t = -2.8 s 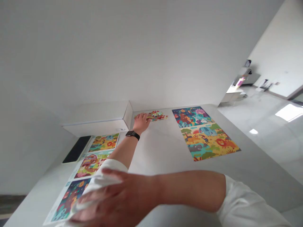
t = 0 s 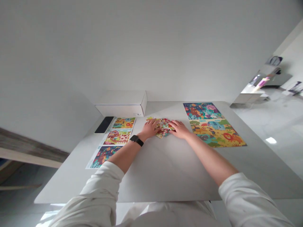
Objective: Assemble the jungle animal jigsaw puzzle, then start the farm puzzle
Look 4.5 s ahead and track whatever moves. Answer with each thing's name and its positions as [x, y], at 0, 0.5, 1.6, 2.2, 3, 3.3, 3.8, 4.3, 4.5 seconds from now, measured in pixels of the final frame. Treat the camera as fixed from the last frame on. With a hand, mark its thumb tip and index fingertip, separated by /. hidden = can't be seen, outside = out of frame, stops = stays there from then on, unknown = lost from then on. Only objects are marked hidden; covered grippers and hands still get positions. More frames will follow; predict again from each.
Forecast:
pile of loose jigsaw pieces: [164, 127] [163, 124] [165, 121] stops
pale green jigsaw piece with red and lime patches: hidden hidden hidden [178, 118] [170, 125] [163, 130] stops
left hand: [160, 128]/[160, 121] [164, 130]/[162, 120] [159, 127]/[157, 118] [161, 137]/[162, 136] [161, 126]/[162, 129] [164, 130]/[160, 131] [162, 129]/[160, 130] [161, 129]/[156, 129] [160, 130]/[157, 129]
right hand: [169, 131]/[168, 123] [170, 128]/[168, 122] [180, 125]/[179, 122] [178, 119]/[178, 118] [173, 125]/[172, 124] [169, 130]/[168, 126] [167, 131]/[169, 133] [168, 134]/[168, 128] [169, 135]/[166, 132]

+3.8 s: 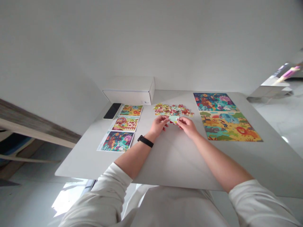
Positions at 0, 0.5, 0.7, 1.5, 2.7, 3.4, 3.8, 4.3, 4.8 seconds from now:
pale green jigsaw piece with red and lime patches: [174, 119] [172, 119] [172, 120] [171, 127] [169, 125] stops
pale green jigsaw piece with red stripe: hidden hidden hidden hidden hidden hidden [179, 112] [169, 118] [170, 118]
left hand: [171, 118]/[168, 119] [169, 118]/[164, 117] [168, 119]/[165, 118] [167, 127]/[171, 126] [165, 125]/[168, 124] [166, 126]/[167, 118] [165, 121]/[166, 116] [168, 118]/[165, 116] [170, 119]/[166, 117]
right hand: [176, 120]/[177, 123] [176, 123]/[176, 117] [177, 125]/[174, 122] [174, 128]/[171, 126] [183, 120]/[181, 117] [175, 111]/[173, 112] [182, 111]/[181, 110] [174, 122]/[172, 120] [173, 122]/[173, 119]

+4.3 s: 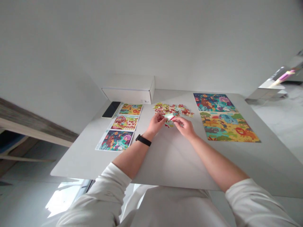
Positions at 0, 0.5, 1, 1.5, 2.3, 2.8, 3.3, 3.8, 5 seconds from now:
pale green jigsaw piece with red stripe: [169, 117] [170, 118] [163, 115] [156, 117] hidden hidden hidden [154, 116] [154, 116]
pale green jigsaw piece with red spots: hidden hidden hidden [185, 112] [181, 111] [170, 116] [171, 118] [178, 119] [189, 125]
left hand: [169, 118]/[165, 116] [170, 119]/[166, 117] [162, 117]/[161, 111] [155, 118]/[154, 114] [160, 117]/[161, 114] [168, 116]/[164, 116] [169, 117]/[163, 117] [170, 120]/[168, 119] [163, 121]/[167, 117]
right hand: [174, 122]/[172, 120] [174, 122]/[173, 118] [177, 121]/[176, 118] [186, 113]/[185, 110] [185, 108]/[183, 109] [176, 123]/[171, 120] [176, 125]/[174, 116] [180, 124]/[177, 120] [193, 116]/[189, 115]

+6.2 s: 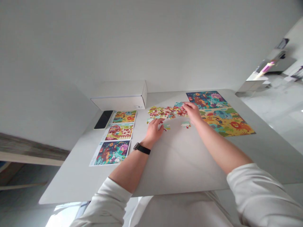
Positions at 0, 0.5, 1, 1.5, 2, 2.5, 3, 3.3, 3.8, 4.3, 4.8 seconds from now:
pale green jigsaw piece: [179, 105] [182, 114] [177, 117] [179, 118] [180, 120] [181, 123] [181, 123] [182, 123] [182, 124] [180, 126] [178, 126]
left hand: [161, 126]/[164, 121] [167, 118]/[167, 112] [177, 119]/[172, 119] [172, 119]/[172, 116] [175, 124]/[177, 120] [175, 128]/[178, 125] [178, 130]/[181, 127] [179, 131]/[181, 127] [179, 134]/[181, 128] [180, 132]/[182, 127] [156, 118]/[158, 113]
right hand: [182, 104]/[181, 105] [184, 116]/[185, 115] [180, 120]/[182, 119] [182, 119]/[184, 117] [184, 118]/[185, 115] [186, 124]/[183, 124] [186, 124]/[183, 124] [186, 124]/[183, 123] [186, 124]/[183, 124] [183, 127]/[180, 125] [183, 125]/[180, 122]

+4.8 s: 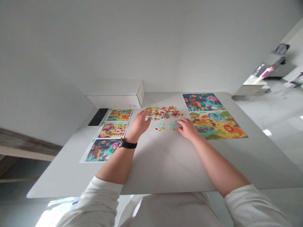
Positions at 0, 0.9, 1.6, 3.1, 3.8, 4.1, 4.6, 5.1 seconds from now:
pale green jigsaw piece with lime edge: [151, 119] [150, 120] [151, 116] [164, 126] stops
left hand: [150, 118]/[153, 113] [149, 123]/[149, 119] [151, 119]/[146, 118] [158, 129]/[161, 124] [161, 133]/[164, 129] stops
right hand: [178, 126]/[175, 123] [176, 127]/[172, 125] [176, 126]/[172, 125] [172, 129]/[168, 127] [172, 129]/[168, 125] [174, 129]/[171, 126] stops

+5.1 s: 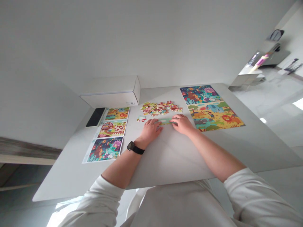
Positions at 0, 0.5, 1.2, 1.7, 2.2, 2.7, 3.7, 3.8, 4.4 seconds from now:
left hand: [161, 128]/[162, 124] [164, 130]/[165, 124] [143, 121]/[147, 117] [145, 123]/[147, 117] [145, 122]/[147, 115] [145, 123]/[144, 113] [149, 112]/[150, 106] stops
right hand: [173, 124]/[170, 123] [174, 122]/[172, 122] [176, 120]/[172, 116] [167, 115]/[164, 111] [160, 114]/[157, 111] [168, 111]/[166, 108] [165, 112]/[163, 109] [165, 113]/[163, 111] [168, 111]/[166, 111]

